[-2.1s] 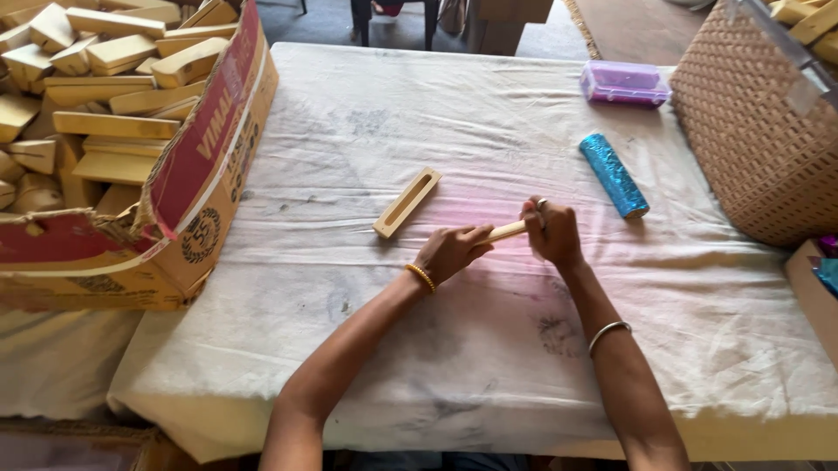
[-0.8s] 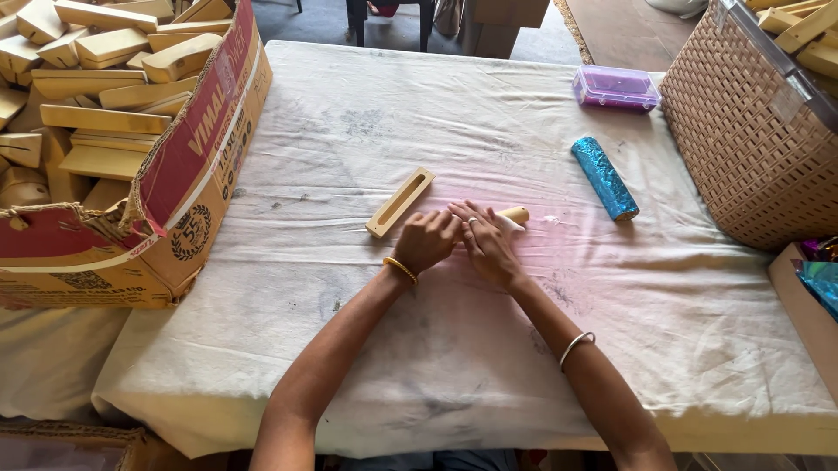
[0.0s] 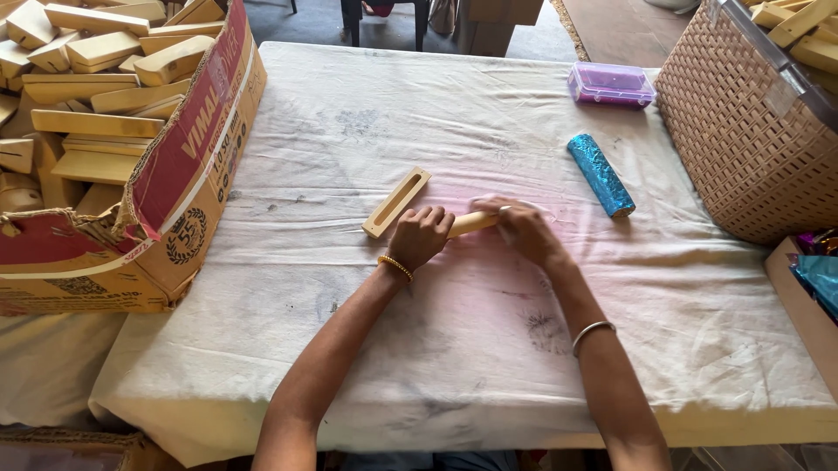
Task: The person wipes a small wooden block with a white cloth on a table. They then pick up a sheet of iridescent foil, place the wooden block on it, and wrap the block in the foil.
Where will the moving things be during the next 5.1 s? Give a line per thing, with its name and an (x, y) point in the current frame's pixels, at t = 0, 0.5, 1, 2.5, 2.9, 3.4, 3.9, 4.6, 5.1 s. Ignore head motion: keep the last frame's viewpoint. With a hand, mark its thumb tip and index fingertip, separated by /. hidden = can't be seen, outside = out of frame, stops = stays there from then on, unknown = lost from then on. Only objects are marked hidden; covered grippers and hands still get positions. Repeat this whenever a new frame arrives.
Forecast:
rounded wooden block: (469, 224) (466, 221) (455, 222) (459, 214) (465, 215) (466, 192) (449, 196) (474, 231) (473, 228)
white cloth: (504, 205) (486, 217) (487, 210) (502, 213) (511, 227) (501, 226) (507, 201) (510, 229) (511, 220)
left hand: (452, 225)/(442, 219) (451, 217)/(447, 204) (443, 211)/(447, 182) (441, 213)/(430, 206) (443, 211)/(434, 208) (471, 216)/(468, 193) (445, 215)/(449, 220) (458, 226)/(450, 228) (456, 223)/(447, 225)
right hand: (487, 217)/(473, 205) (461, 232)/(455, 204) (483, 219)/(463, 200) (487, 223)/(494, 203) (521, 202)/(500, 213) (520, 190)/(489, 211) (501, 206)/(506, 187) (510, 198)/(504, 218) (521, 193)/(509, 212)

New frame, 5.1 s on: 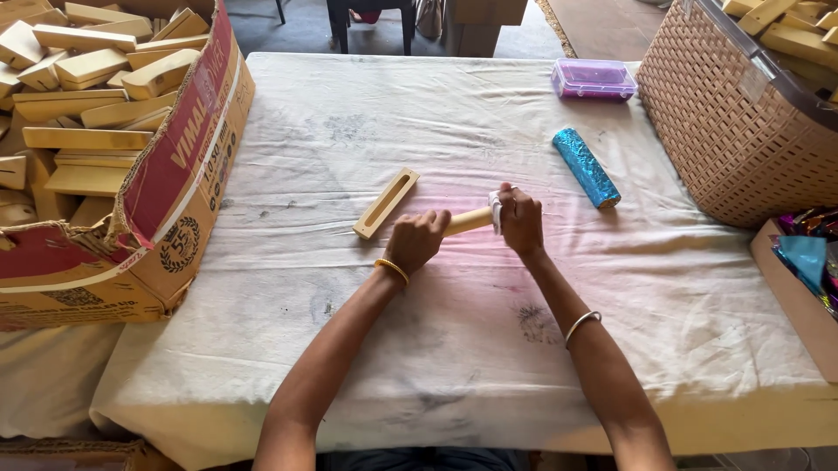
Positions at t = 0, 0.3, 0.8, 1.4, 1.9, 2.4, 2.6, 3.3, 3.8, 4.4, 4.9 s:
rounded wooden block: (462, 222) (455, 225) (450, 220) (460, 216) (391, 184) (430, 208) (455, 227) (438, 218) (457, 211) (459, 210) (465, 229)
slotted wooden block: (386, 203) (386, 203) (386, 203) (386, 203) (395, 200) hidden hidden hidden hidden hidden (463, 215)
white cloth: (496, 211) (486, 218) (486, 209) (513, 194) (598, 193) (586, 201) stops
left hand: (445, 219)/(436, 222) (452, 237)/(447, 236) (435, 216)/(432, 218) (432, 212)/(426, 211) (386, 207)/(361, 199) (418, 225)/(410, 205) (436, 239)/(443, 207) (414, 230)/(415, 203) (433, 227)/(430, 201) (426, 219)/(424, 198) (426, 238)/(413, 199)
right hand: (506, 185)/(496, 204) (494, 205)/(493, 197) (499, 191)/(488, 196) (528, 179)/(531, 194) (528, 190)/(553, 167) (495, 208)/(515, 178) (466, 240)/(474, 196) (461, 232)/(462, 207) (479, 227)/(477, 200) (482, 224)/(483, 197) (527, 196)/(546, 161)

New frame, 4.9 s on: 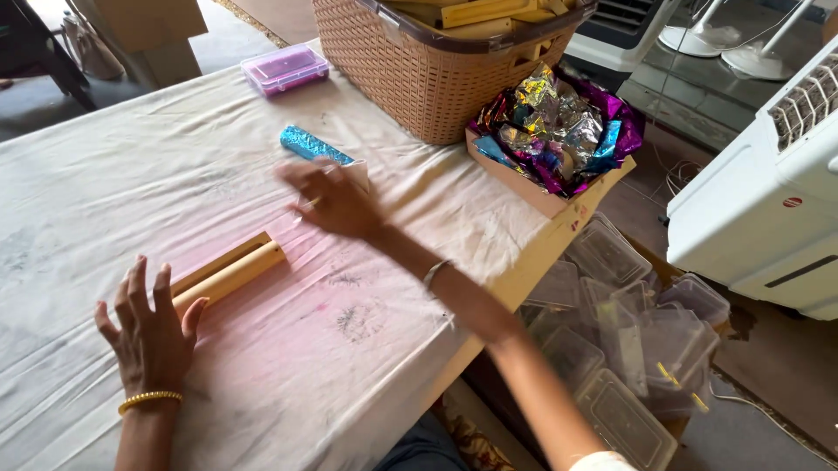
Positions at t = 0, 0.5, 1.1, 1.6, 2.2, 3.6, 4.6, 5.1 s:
blue and silver iridescent foil sheet: (495, 149) (495, 149) hidden hidden hidden (647, 155) (795, 169) (457, 200)
left hand: (205, 301)/(161, 269) (223, 280)/(189, 248) (490, 196)/(507, 164) (574, 202)/(573, 169) (566, 205)/(579, 167) (576, 205)/(577, 185) (588, 202)/(584, 181) (360, 190)/(375, 174)
right hand: (286, 210)/(278, 172) (527, 150)/(538, 148) (511, 183)/(518, 180) (593, 151)/(614, 144) (598, 132)/(610, 133) (628, 173)/(654, 159) (837, 101)/outside (381, 122)/(395, 110)

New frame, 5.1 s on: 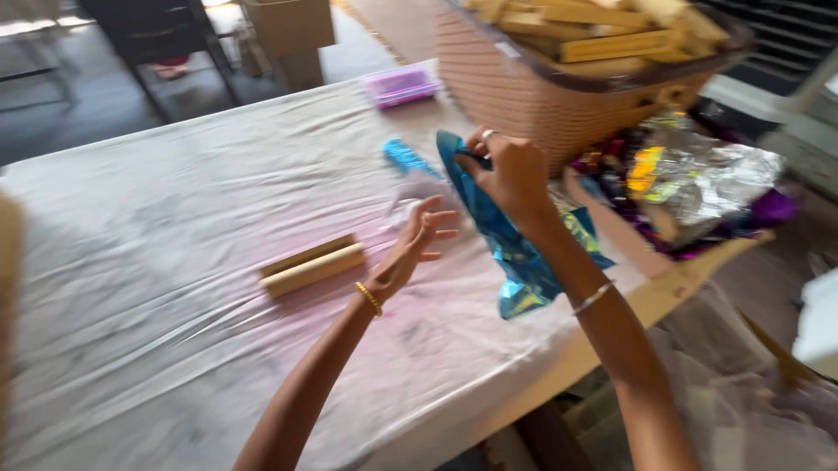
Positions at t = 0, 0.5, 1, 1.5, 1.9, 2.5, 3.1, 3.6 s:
blue and silver iridescent foil sheet: (517, 242) (426, 232) (378, 269) (344, 277) (301, 269) (337, 252) (370, 235) (331, 257)
left hand: (425, 217)/(444, 202) (347, 265)/(351, 257) (328, 264)/(310, 232) (277, 243)/(270, 249) (254, 245)/(246, 250) (252, 237)/(238, 239) (311, 298)/(301, 246) (233, 252)/(280, 241)
right hand: (456, 156)/(471, 147) (363, 176)/(378, 161) (316, 252)/(318, 222) (299, 228)/(310, 204) (319, 304)/(278, 231) (347, 212)/(346, 204) (368, 199)/(360, 197) (361, 204)/(368, 200)

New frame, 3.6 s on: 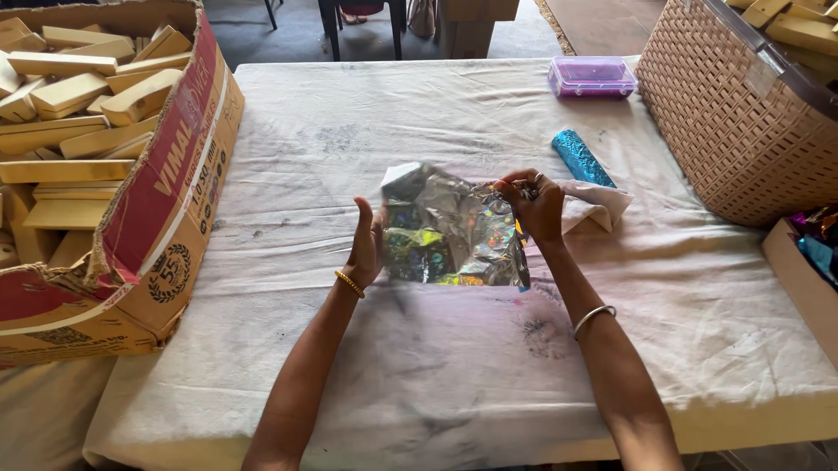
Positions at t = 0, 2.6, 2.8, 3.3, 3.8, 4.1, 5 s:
blue and silver iridescent foil sheet: (452, 230) (456, 272) (443, 254) (441, 219) (439, 210) (435, 206) (435, 205)
left hand: (362, 202)/(403, 202) (519, 416)/(542, 394) (539, 374)/(569, 351) (456, 219)/(434, 182) (448, 225)/(427, 180) (441, 230)/(426, 181) (434, 220)/(426, 176)
right hand: (497, 184)/(505, 181) (478, 199)/(488, 177) (482, 199)/(492, 179) (490, 185)/(520, 165) (486, 165)/(508, 138) (418, 194)/(419, 181) (427, 204)/(437, 183)

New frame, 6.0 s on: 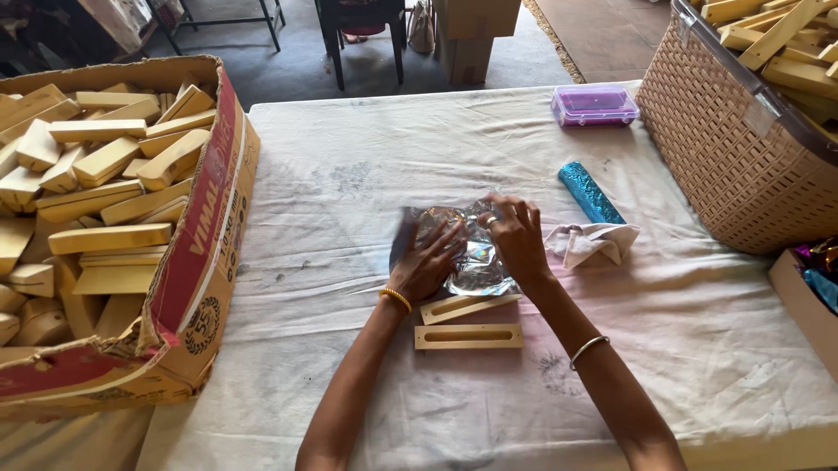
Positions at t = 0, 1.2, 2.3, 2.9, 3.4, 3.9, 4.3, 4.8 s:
rounded wooden block: (467, 336) (467, 336) (474, 337) (495, 269) (469, 232) (484, 234) (477, 244) (469, 231)
slotted wooden block: (469, 305) (496, 261) (470, 320) (493, 255) (468, 223) (484, 224) (473, 233) (466, 219)
blue and silver iridescent foil sheet: (458, 249) (403, 263) (419, 252) (424, 269) (480, 277) stops
left hand: (460, 263)/(464, 241) (414, 260)/(399, 230) (444, 260)/(418, 225) (466, 271)/(428, 235) (517, 282)/(471, 237) (494, 291)/(454, 237) (499, 295)/(448, 243) (535, 322)/(503, 271)
right hand: (485, 233)/(483, 222) (511, 293)/(516, 270) (503, 340)/(483, 311) (516, 292)/(508, 261) (485, 246)/(472, 230) (497, 246)/(494, 219) (490, 254)/(487, 225) (491, 235)/(484, 214)

